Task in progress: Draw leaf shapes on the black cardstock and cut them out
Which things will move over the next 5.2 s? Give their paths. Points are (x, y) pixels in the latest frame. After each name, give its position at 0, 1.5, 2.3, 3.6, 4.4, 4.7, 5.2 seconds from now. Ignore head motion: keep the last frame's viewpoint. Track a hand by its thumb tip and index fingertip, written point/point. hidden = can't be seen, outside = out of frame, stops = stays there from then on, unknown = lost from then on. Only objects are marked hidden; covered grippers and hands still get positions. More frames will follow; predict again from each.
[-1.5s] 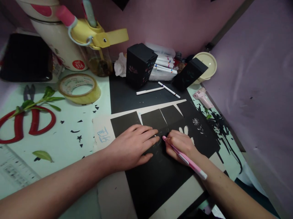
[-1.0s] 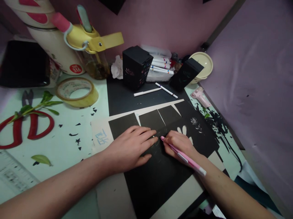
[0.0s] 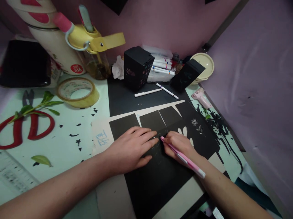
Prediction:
pink and white pen-style craft knife: (182, 157) (184, 155) (186, 138) (182, 141) (172, 140) (209, 125) (226, 123)
right hand: (164, 142)/(165, 148) (165, 141)/(165, 145) (169, 136)/(168, 135) (166, 138)/(165, 135) (164, 134)/(161, 127) (195, 115)/(203, 108) (219, 113)/(226, 107)

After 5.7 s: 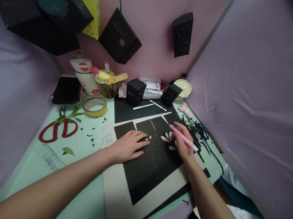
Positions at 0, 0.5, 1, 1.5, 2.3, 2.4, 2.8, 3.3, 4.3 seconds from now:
pink and white pen-style craft knife: (184, 137) (168, 142) (166, 143) (167, 143) (167, 142) (169, 141) (176, 140) (174, 141) (183, 144)
left hand: (143, 151)/(150, 143) (143, 151)/(150, 143) (143, 152)/(150, 143) (144, 152)/(150, 143) (144, 152)/(150, 143) (144, 152)/(150, 143) (143, 151)/(150, 141) (146, 152)/(151, 140) (156, 168)/(156, 158)
right hand: (175, 131)/(173, 126) (160, 140)/(157, 138) (159, 140)/(156, 139) (160, 140)/(157, 137) (160, 139)/(158, 136) (162, 137)/(160, 134) (169, 134)/(166, 133) (167, 136)/(164, 135) (177, 138)/(172, 137)

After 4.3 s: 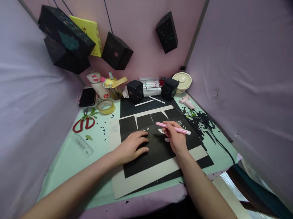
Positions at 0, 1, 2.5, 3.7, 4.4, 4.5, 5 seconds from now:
pink and white pen-style craft knife: (173, 128) (145, 132) (189, 130) (169, 124) stops
left hand: (149, 149)/(151, 143) (148, 129)/(150, 128) (150, 145)/(152, 138) (147, 139)/(152, 131) stops
right hand: (166, 123)/(163, 124) (154, 139)/(153, 121) (174, 122)/(176, 132) (157, 123)/(158, 124) (156, 125)/(160, 127) stops

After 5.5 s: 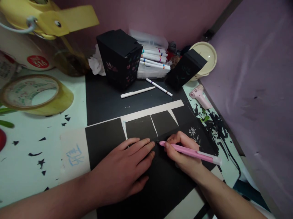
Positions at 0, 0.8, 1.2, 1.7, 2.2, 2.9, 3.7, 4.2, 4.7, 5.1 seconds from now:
pink and white pen-style craft knife: (190, 152) (191, 151) (189, 152) (189, 151) (192, 151) (190, 151) (192, 151) (212, 149) (188, 159) (188, 160)
right hand: (165, 143)/(172, 150) (166, 141)/(176, 149) (165, 144)/(171, 149) (165, 143)/(171, 150) (166, 141)/(177, 149) (165, 143)/(171, 149) (167, 141)/(176, 149) (184, 136)/(181, 141) (165, 142)/(168, 147) (165, 144)/(166, 151)

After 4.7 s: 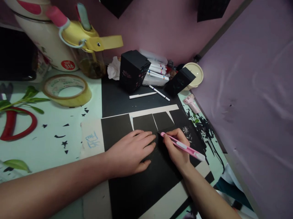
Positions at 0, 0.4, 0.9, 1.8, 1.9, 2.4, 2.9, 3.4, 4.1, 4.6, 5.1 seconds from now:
pink and white pen-style craft knife: (182, 146) (182, 147) (177, 154) (177, 158) (177, 158) (178, 155) (174, 158) (176, 161) (178, 155) (175, 158) (178, 159)
right hand: (164, 134)/(167, 138) (164, 136)/(165, 141) (161, 138)/(162, 141) (162, 142)/(162, 147) (162, 142)/(163, 147) (161, 139)/(162, 143) (160, 140)/(160, 144) (162, 141)/(163, 149) (162, 139)/(163, 143) (160, 140)/(161, 144) (163, 141)/(165, 147)

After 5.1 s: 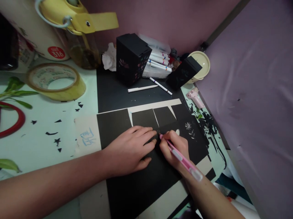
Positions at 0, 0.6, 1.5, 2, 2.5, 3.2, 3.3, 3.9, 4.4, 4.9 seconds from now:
pink and white pen-style craft knife: (180, 157) (187, 146) (181, 157) (184, 159) (185, 160) (182, 159) (184, 160) (185, 160) (192, 143) (185, 146)
right hand: (164, 138)/(166, 145) (168, 136)/(170, 140) (164, 140)/(164, 146) (165, 141)/(168, 150) (165, 141)/(169, 150) (163, 140)/(165, 147) (164, 141)/(167, 149) (165, 141)/(166, 149) (171, 132)/(175, 139) (166, 133)/(169, 139)

